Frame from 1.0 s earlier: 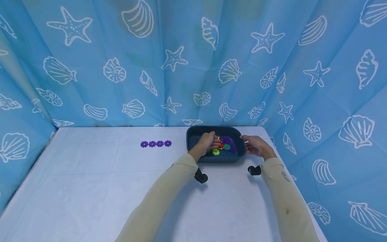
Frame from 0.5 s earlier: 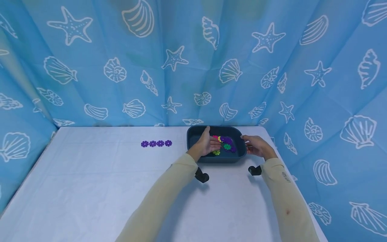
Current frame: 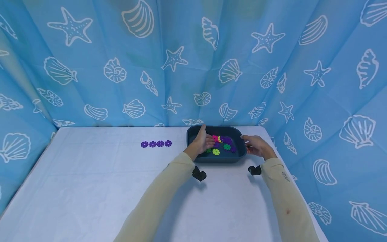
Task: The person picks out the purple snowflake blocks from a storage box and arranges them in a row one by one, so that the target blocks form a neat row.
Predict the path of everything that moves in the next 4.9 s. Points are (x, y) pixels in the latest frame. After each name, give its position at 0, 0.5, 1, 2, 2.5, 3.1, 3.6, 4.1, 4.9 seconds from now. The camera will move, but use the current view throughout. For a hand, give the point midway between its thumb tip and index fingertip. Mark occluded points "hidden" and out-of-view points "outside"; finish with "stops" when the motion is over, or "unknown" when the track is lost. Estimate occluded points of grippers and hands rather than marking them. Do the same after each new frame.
purple snowflake block: hidden hidden hidden hidden hidden (221, 143) (208, 131) (170, 130) (135, 144)
left hand: (211, 130) (211, 131) (211, 132) (222, 145) (223, 146) (224, 144) (213, 130) (177, 130) (143, 141)

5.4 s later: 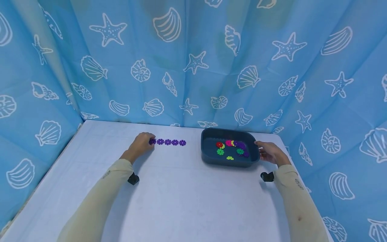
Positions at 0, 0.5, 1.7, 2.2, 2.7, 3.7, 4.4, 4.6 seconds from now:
left hand: (159, 140) (167, 135) (211, 141) (210, 145) (220, 145) (238, 154) (239, 151) (239, 151)

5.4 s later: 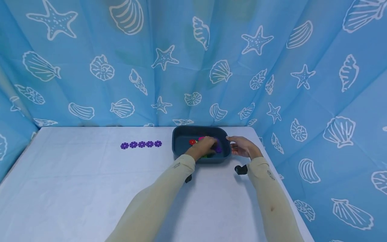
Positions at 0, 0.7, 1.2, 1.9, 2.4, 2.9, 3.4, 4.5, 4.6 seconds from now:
purple snowflake block: hidden hidden hidden (214, 147) (216, 144) (206, 138) (191, 137) (182, 132) (179, 131)
left hand: (219, 148) (217, 149) (217, 149) (218, 149) (220, 143) (211, 136) (196, 135) (187, 131) (184, 130)

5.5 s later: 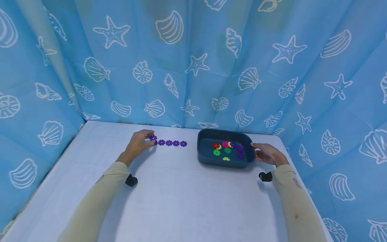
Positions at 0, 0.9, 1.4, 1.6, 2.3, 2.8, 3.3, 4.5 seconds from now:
purple snowflake block: (153, 138) (145, 142) stops
left hand: (159, 136) (152, 140) (154, 140) (156, 137) (205, 129) (234, 138) (247, 148) (246, 158)

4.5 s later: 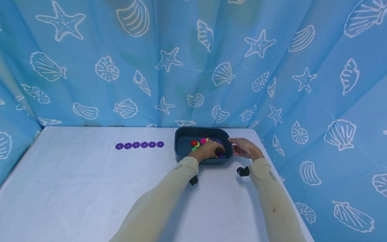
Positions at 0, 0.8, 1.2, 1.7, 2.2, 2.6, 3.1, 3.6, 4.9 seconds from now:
purple snowflake block: hidden hidden hidden (221, 151) (221, 144) (212, 138) (182, 131) (145, 134) (106, 145)
left hand: (225, 153) (225, 154) (225, 154) (226, 149) (226, 142) (217, 135) (188, 129) (153, 131) (119, 142)

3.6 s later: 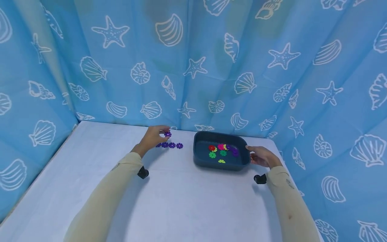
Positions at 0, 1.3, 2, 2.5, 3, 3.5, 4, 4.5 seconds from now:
purple snowflake block: (167, 134) (132, 141) (135, 142) (132, 141) (134, 141) stops
left hand: (174, 133) (142, 141) (147, 141) (143, 141) (154, 141) (160, 139) (194, 131) (221, 138)

